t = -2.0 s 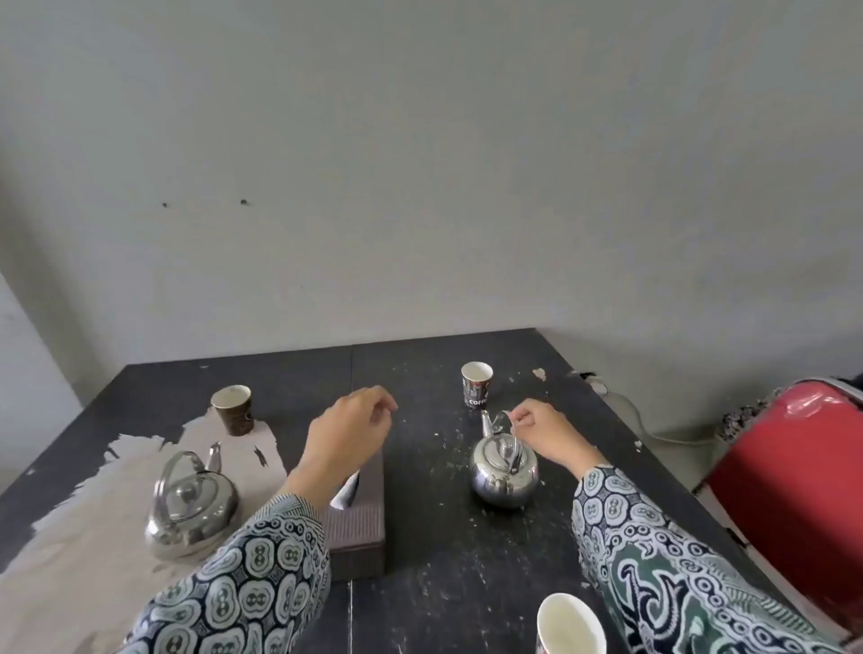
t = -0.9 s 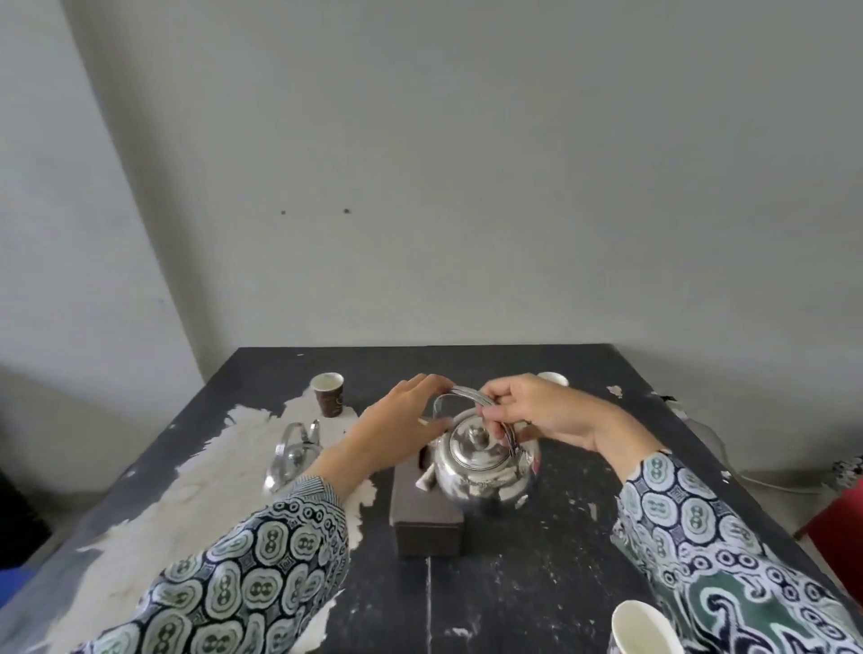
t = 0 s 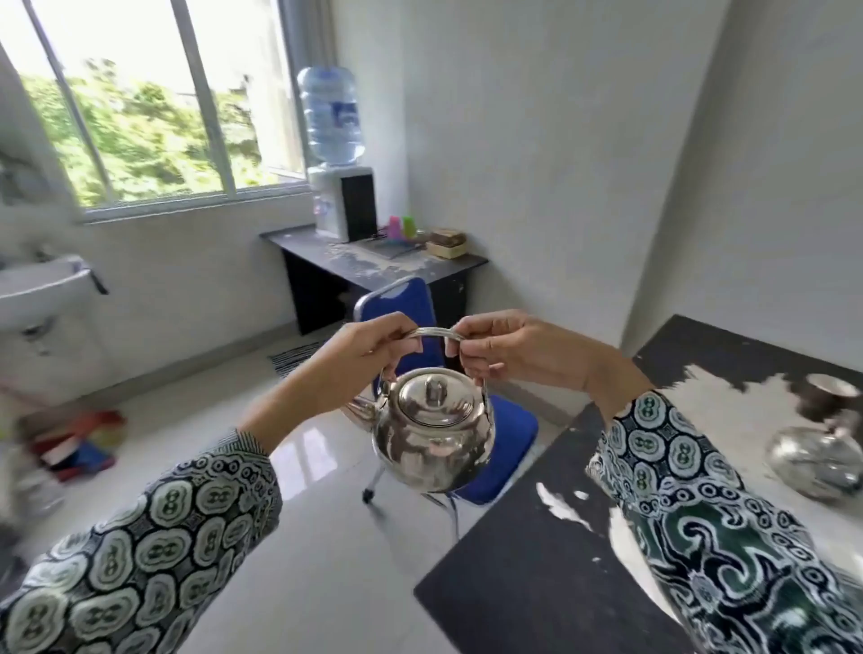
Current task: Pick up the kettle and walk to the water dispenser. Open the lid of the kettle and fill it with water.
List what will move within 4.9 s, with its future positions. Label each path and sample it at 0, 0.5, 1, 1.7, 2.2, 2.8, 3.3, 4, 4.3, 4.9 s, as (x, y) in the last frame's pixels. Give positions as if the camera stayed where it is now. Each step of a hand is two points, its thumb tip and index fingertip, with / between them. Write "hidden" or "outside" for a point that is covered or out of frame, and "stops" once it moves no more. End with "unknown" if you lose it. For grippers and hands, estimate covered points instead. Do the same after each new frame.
steel kettle: (433, 427) (253, 373) (243, 280) (239, 239) (268, 225) (292, 230) (300, 227) stops
steel kettle lid: (436, 396) (240, 343) (234, 256) (231, 220) (262, 209) (286, 215) (294, 211) stops
left hand: (411, 343)/(422, 351) (221, 292)/(214, 318) (228, 225)/(219, 247) (240, 210)/(230, 219) (269, 206)/(263, 212) (296, 215)/(295, 221) (303, 216)/(301, 219) (292, 226)/(294, 224) (293, 230)/(294, 228) (301, 227)/(312, 224)
right hand: (458, 350)/(447, 356) (256, 306)/(245, 313) (248, 239)/(244, 243) (246, 213)/(247, 221) (275, 208)/(272, 211) (299, 217)/(294, 216) (306, 217)/(304, 220) (295, 228)/(296, 224) (297, 234)/(296, 231) (303, 225)/(310, 230)

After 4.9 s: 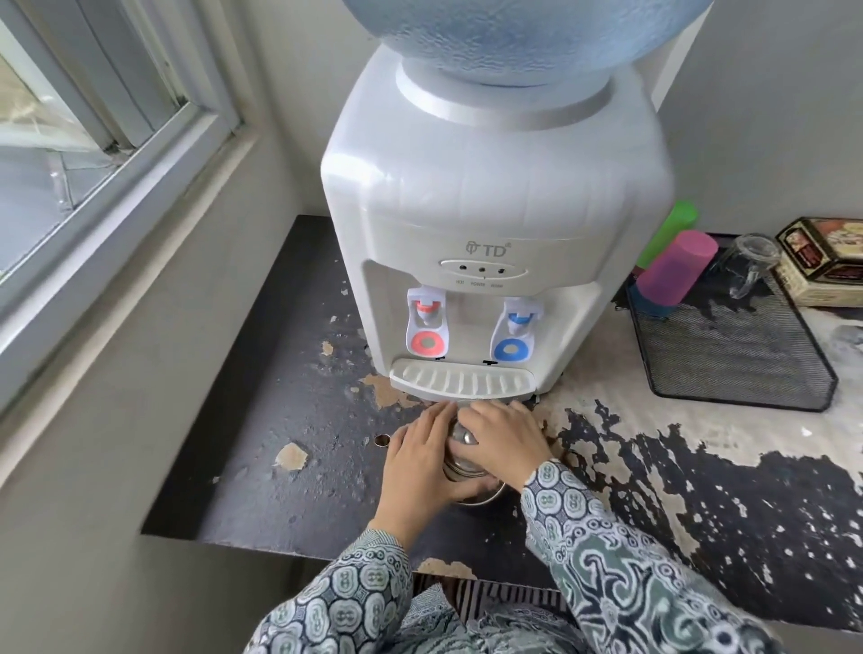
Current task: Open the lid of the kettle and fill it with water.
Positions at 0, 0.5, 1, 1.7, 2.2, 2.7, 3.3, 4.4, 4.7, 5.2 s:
steel kettle: (469, 461) (470, 465) (474, 464) (476, 456) (470, 455) (494, 410) (506, 395) stops
steel kettle lid: (467, 442) (465, 444) (472, 441) (549, 472) (565, 471) stops
left hand: (500, 479)/(455, 399) (498, 477)/(456, 401) (500, 476)/(462, 406) (500, 477)/(463, 403) (490, 513)/(443, 408) (497, 466)/(459, 356) (512, 433)/(471, 326) (512, 434)/(461, 321) stops
right hand: (445, 435)/(459, 419) (453, 416)/(470, 430) (461, 406)/(485, 434) (536, 474)/(557, 465) (490, 439)/(497, 410) (529, 380)/(523, 369) (525, 350)/(528, 353) (532, 383)/(544, 351) stops

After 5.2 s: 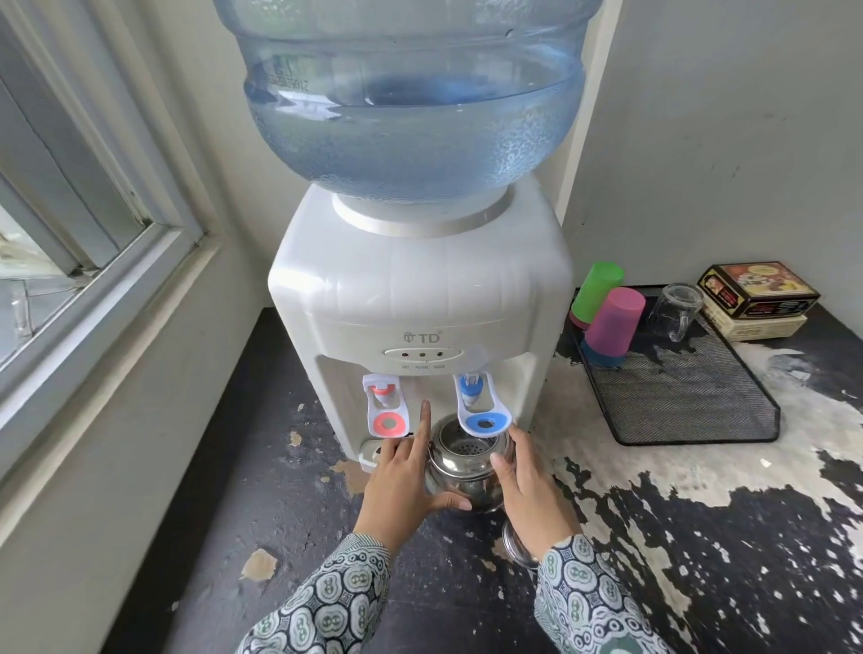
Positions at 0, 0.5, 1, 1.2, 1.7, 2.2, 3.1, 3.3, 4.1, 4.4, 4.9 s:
steel kettle: (469, 465) (471, 465) (471, 465) (471, 464) (471, 464) (470, 464) (473, 466) (473, 466) (470, 468) (474, 466) (475, 507)
left hand: (476, 509)/(419, 401) (479, 510)/(421, 400) (478, 506)/(428, 397) (478, 506)/(428, 394) (475, 505)/(431, 414) (473, 506)/(434, 423) (473, 509)/(432, 425) (473, 509)/(432, 428) (474, 510)/(433, 431) (472, 513)/(432, 425) (479, 576)/(431, 494)
right hand: (494, 452)/(504, 420) (493, 453)/(503, 419) (495, 450)/(503, 421) (495, 449)/(504, 420) (494, 451)/(504, 421) (496, 450)/(504, 420) (507, 402)/(506, 416) (493, 402)/(503, 408) (483, 425)/(486, 427) (498, 441)/(512, 434) (507, 503)/(518, 484)

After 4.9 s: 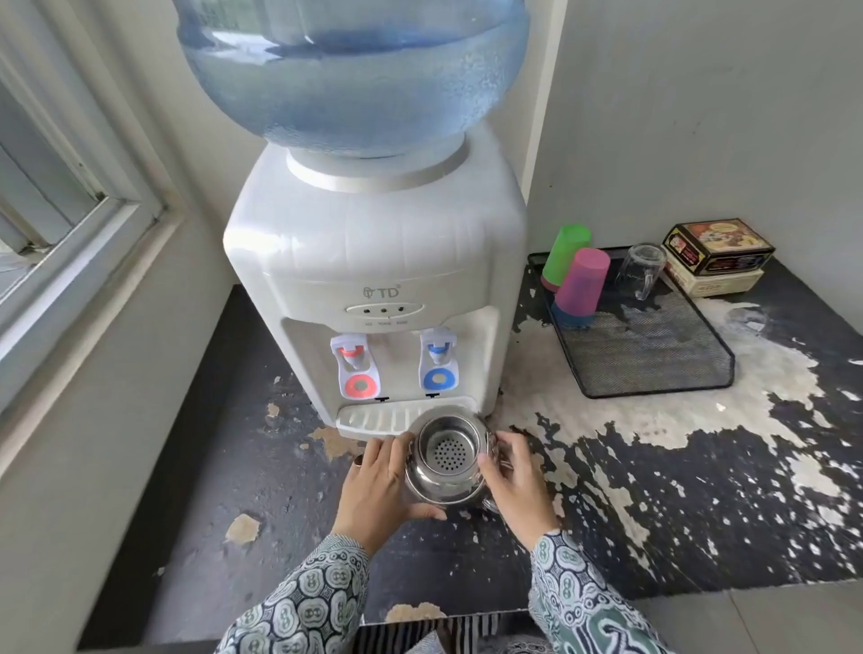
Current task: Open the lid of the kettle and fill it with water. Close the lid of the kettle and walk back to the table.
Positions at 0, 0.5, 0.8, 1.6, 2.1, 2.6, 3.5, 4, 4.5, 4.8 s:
steel kettle: (448, 460) (436, 487) (437, 486) (426, 493) (430, 489) (435, 487) (498, 505) outside outside hidden
steel kettle lid: (494, 496) (500, 490) (502, 486) (429, 466) (433, 470) (440, 469) (525, 490) outside hidden hidden
left hand: (451, 522)/(406, 452) (438, 563)/(393, 483) (435, 557)/(396, 472) (439, 537)/(398, 457) (445, 537)/(418, 446) (448, 536)/(417, 443) (485, 468)/(480, 471) outside outside unknown
right hand: (477, 455)/(488, 436) (472, 477)/(475, 461) (501, 498)/(509, 476) (431, 478)/(438, 460) (428, 482)/(436, 457) (433, 483)/(437, 456) (510, 466)/(503, 448) outside unknown

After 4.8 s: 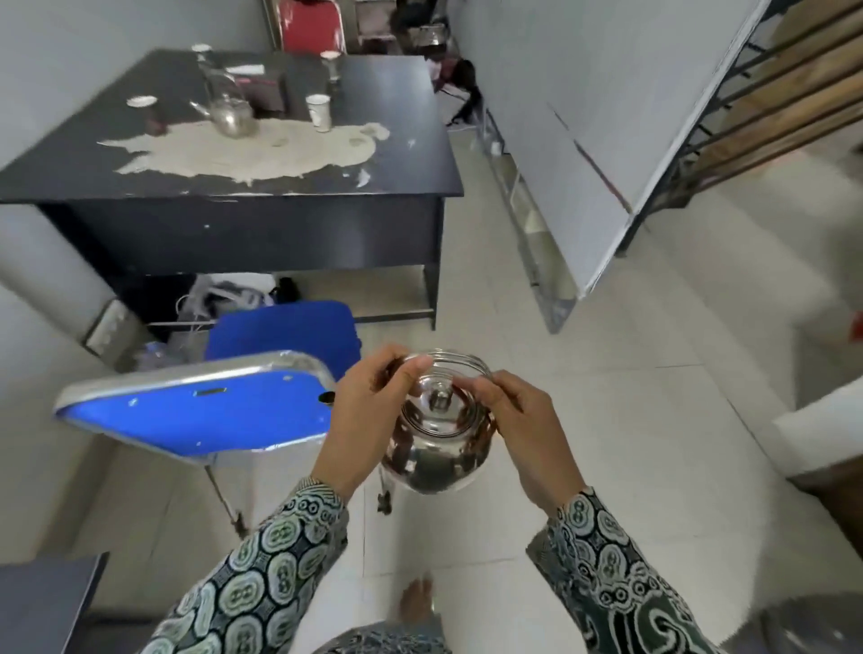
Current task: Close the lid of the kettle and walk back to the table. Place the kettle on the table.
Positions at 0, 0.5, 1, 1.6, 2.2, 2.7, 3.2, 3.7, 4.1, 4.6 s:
steel kettle: (436, 432) (495, 268) (507, 172) (458, 96) (381, 47) (313, 8) (279, 27) (272, 67) (264, 73) (269, 63)
steel kettle lid: (438, 402) (499, 243) (507, 151) (455, 80) (378, 37) outside (275, 15) (268, 58) (259, 63) (263, 53)
left hand: (424, 357)/(428, 375) (507, 180)/(501, 201) (509, 97)/(509, 112) (451, 38)/(452, 50) (388, 19)/(371, 14) (336, 3)/outside (310, 29)/(292, 9) (299, 67)/(282, 51) (287, 74)/(272, 55) (283, 61)/(271, 50)
right hand: (469, 380)/(457, 392) (525, 215)/(516, 220) (525, 120)/(523, 128) (467, 48)/(470, 48) (392, 7)/(395, 7) outside outside (276, 33)/(281, 32) (265, 35)/(266, 38) (267, 28)/(265, 32)

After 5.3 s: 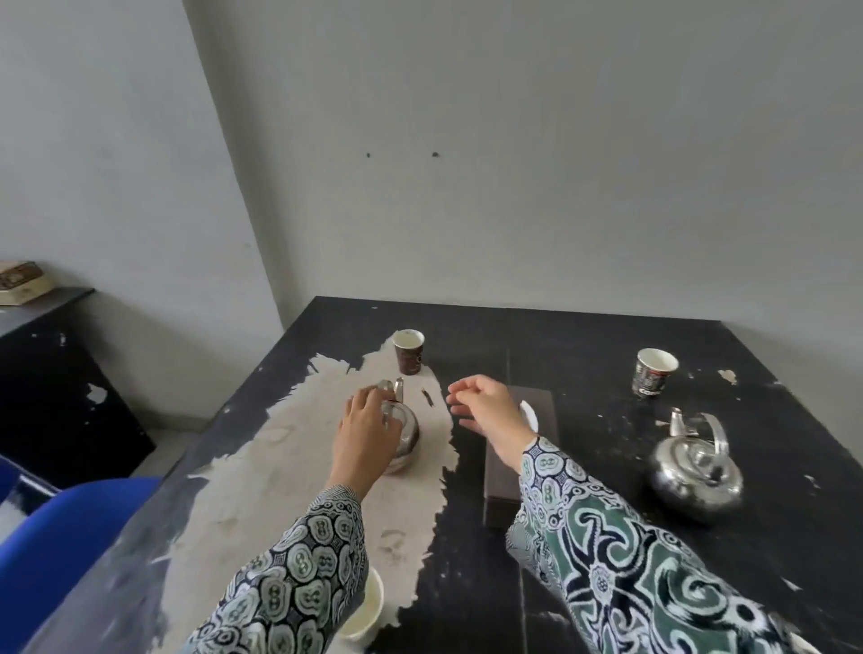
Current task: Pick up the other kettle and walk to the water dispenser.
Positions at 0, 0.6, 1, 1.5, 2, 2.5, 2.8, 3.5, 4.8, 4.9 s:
steel kettle: (394, 434) (384, 442) (347, 428) (138, 555) outside outside outside outside outside outside
left hand: (391, 417)/(388, 394) (352, 443)/(367, 404) (294, 416)/(301, 382) (54, 513)/(82, 478) outside unknown
right hand: (463, 395)/(450, 393) (368, 406)/(362, 406) (333, 388)/(319, 385) (70, 522)/(55, 535) outside unknown

